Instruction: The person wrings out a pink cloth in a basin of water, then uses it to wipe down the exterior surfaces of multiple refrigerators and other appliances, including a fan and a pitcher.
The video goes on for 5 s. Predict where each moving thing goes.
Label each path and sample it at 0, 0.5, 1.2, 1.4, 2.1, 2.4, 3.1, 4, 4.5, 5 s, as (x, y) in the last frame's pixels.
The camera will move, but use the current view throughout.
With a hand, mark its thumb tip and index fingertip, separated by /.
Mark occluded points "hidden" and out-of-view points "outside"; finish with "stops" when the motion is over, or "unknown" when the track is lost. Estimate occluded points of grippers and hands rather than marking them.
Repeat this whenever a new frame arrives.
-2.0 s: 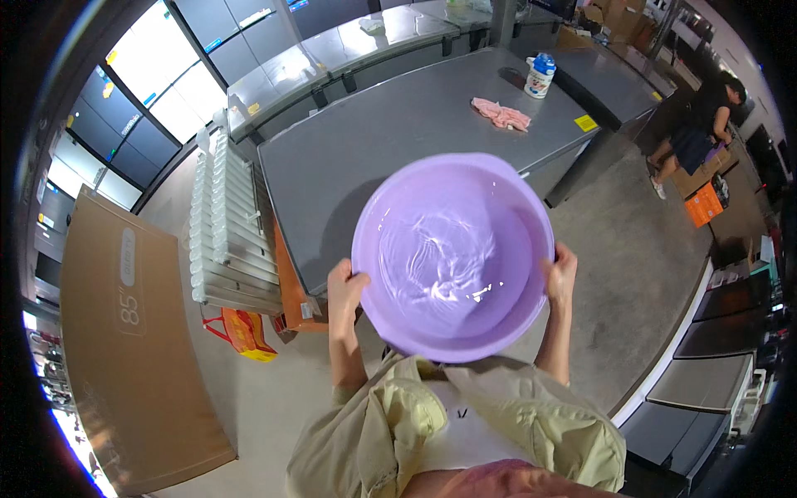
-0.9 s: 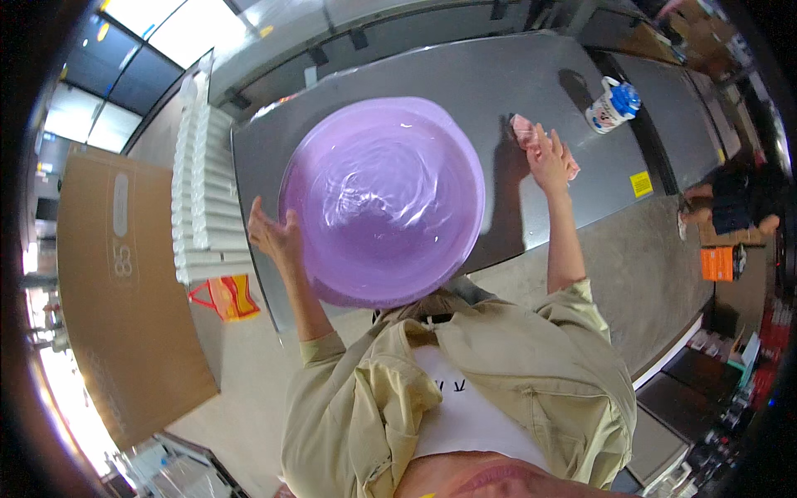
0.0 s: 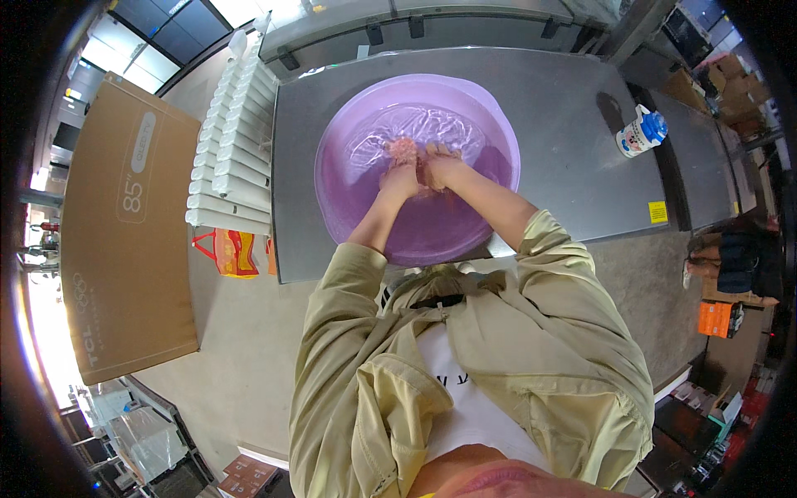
pink cloth: (411, 159) (420, 149) (412, 168) (396, 178) (401, 157) (405, 173) (385, 151) (408, 171) (396, 186) (394, 131)
left hand: (410, 175)/(409, 146) (416, 141)/(424, 144) (403, 152)/(396, 147) (391, 168)/(392, 149) (396, 136)/(405, 140) (396, 158)/(399, 155) (386, 130)/(399, 133) (404, 161)/(405, 154) (393, 167)/(397, 156) (378, 116)/(394, 107)
right hand: (425, 169)/(419, 143) (422, 147)/(423, 141) (428, 125)/(437, 131) (400, 175)/(400, 146) (386, 133)/(388, 135) (394, 146)/(410, 138) (372, 132)/(378, 125) (387, 129)/(390, 120) (406, 158)/(406, 151) (393, 108)/(398, 108)

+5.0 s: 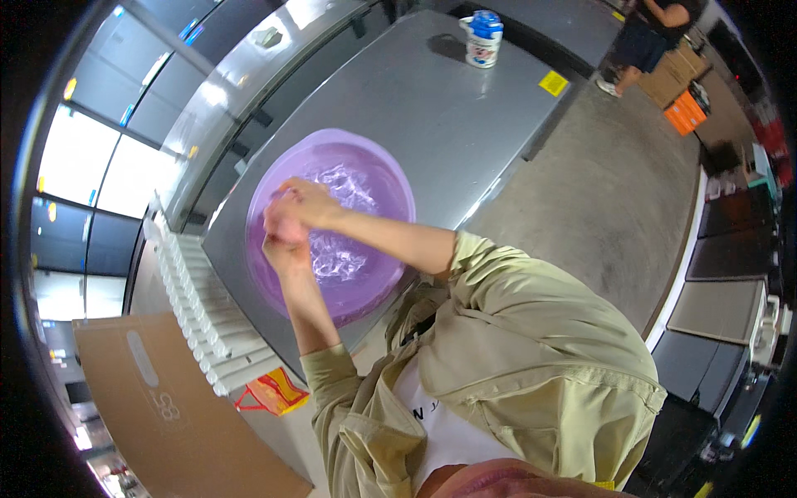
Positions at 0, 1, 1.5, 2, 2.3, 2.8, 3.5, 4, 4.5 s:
pink cloth: (285, 222) (307, 224) (318, 237) (293, 233) (277, 230) (521, 199) (633, 122) (622, 55) (612, 5)
left hand: (273, 216)/(280, 200) (305, 230)/(306, 237) (351, 266)/(347, 272) (357, 271)/(358, 274) (344, 258)/(340, 265) (519, 196)/(510, 186) (620, 106)/(627, 107) (612, 55)/(607, 48) (617, 8)/(613, 4)
right hand: (276, 203)/(282, 198) (312, 187)/(301, 208) (289, 255)/(302, 251) (328, 257)/(333, 249) (271, 232)/(281, 235) (527, 187)/(519, 179) (649, 132)/(646, 127) (622, 60)/(623, 62) (618, 6)/(614, 5)

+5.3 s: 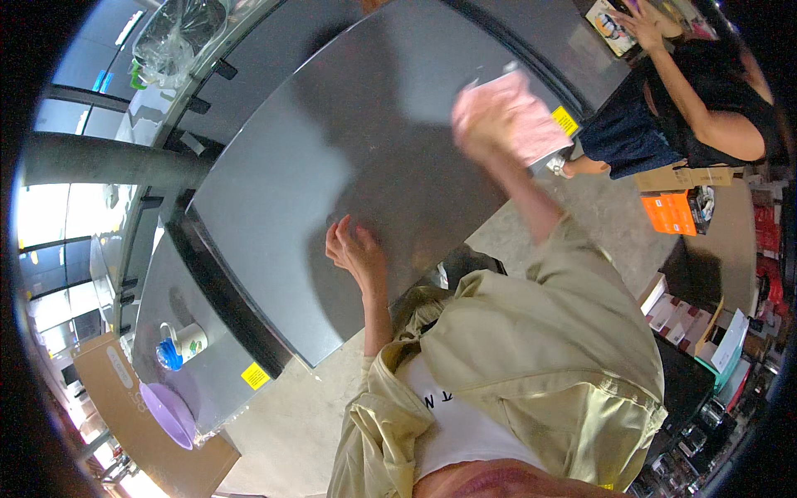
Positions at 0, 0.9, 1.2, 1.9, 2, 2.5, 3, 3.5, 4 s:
pink cloth: (511, 120) (457, 15) (368, 80) (392, 122) (438, 130) (446, 98) (461, 103) (522, 112) (473, 152)
left hand: (360, 228)/(346, 215) (354, 194)/(329, 189) (353, 204)/(329, 199) (351, 205)/(327, 200) (350, 207)/(327, 204) (350, 199)/(327, 195) (346, 197)/(323, 190) (345, 190)/(326, 183) (351, 186)/(330, 180)
right hand: (464, 108)/(477, 88) (424, 22)/(430, 6) (361, 125)/(350, 108) (406, 167)/(380, 160) (444, 156)/(420, 149) (435, 148)/(418, 127) (433, 141)/(423, 110) (485, 134)/(486, 108) (452, 155)/(451, 127)

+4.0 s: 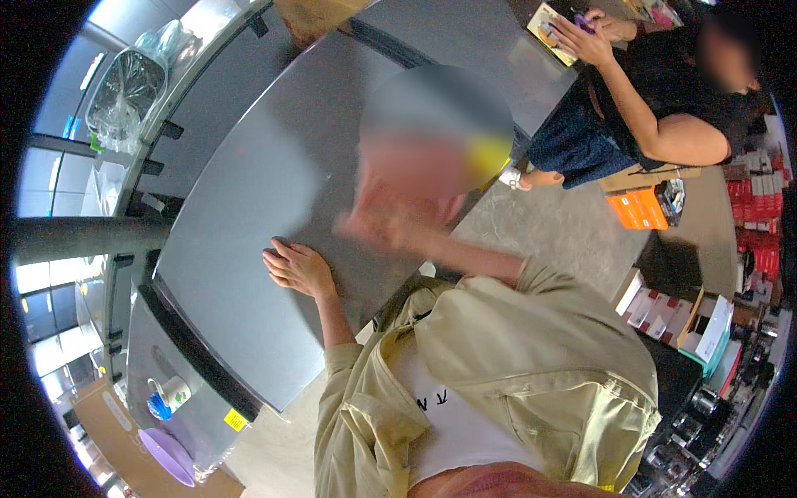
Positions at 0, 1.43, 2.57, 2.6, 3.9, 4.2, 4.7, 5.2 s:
pink cloth: (401, 199) (375, 152) (365, 102) (369, 100) (336, 62) (315, 81) (282, 114) (307, 224)
left hand: (291, 245)/(272, 241) (415, 137)/(405, 116) (387, 85)/(375, 71) (388, 84)/(376, 70) (351, 54)/(341, 41) (335, 70)/(315, 59) (284, 109)/(269, 96) (335, 206)/(317, 197)
right hand: (380, 206)/(377, 177) (471, 167)/(467, 148) (721, 204)/(742, 109) (718, 199)/(736, 98) (500, 165)/(488, 151) (473, 176)/(460, 162) (412, 173)/(394, 162) (356, 219)/(333, 214)

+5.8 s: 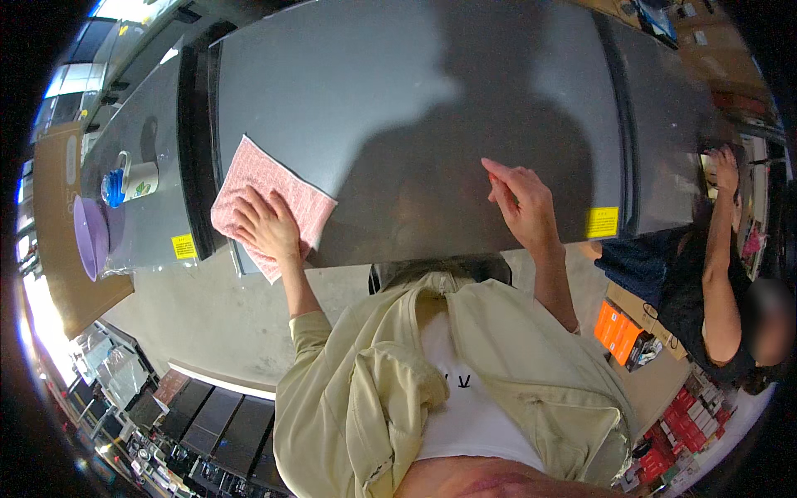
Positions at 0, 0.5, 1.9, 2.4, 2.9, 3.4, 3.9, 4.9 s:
pink cloth: (270, 207) (474, 201) (339, 48) (249, 120) (246, 135) (578, 99) (441, 205) (615, 80)
left hand: (274, 193)/(246, 185) (500, 228)/(505, 197) (255, 237)/(240, 237) (254, 247)/(241, 245) (253, 247)/(239, 244) (240, 253)/(232, 249) (281, 191)/(259, 185) (418, 175)/(408, 153)
right hand: (494, 183)/(486, 161) (529, 204)/(526, 185) (306, 60)/(315, 53) (228, 134)/(224, 123) (235, 163)/(226, 141) (574, 79)/(592, 74) (420, 215)/(418, 185) (602, 55)/(617, 46)

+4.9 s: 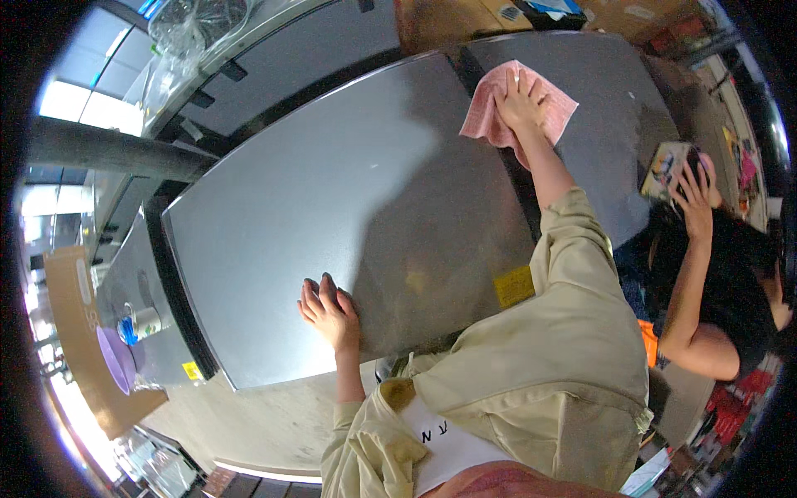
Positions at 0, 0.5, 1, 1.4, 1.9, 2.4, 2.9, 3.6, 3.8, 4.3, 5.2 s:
pink cloth: (518, 110) (404, 253) (345, 152) (357, 251) (253, 362) (328, 197) (201, 234) (497, 192) (388, 294) (529, 257) (345, 250)
left hand: (336, 295)/(321, 279) (337, 296)/(323, 281) (348, 285)/(325, 274) (264, 393)/(256, 395) (248, 396)/(244, 393) (246, 354)/(234, 345) (244, 365)/(237, 353) (238, 362)/(231, 351) (236, 360)/(229, 350) (241, 348)/(232, 338) (280, 365)/(275, 359)
right hand: (494, 90)/(508, 70) (397, 293)/(367, 282) (318, 172)/(312, 148) (339, 266)/(326, 243) (260, 390)/(248, 388) (303, 192)/(316, 166) (181, 251)/(178, 245) (481, 176)/(504, 156) (375, 276)/(388, 255) (519, 239)/(539, 229) (328, 249)/(322, 228)

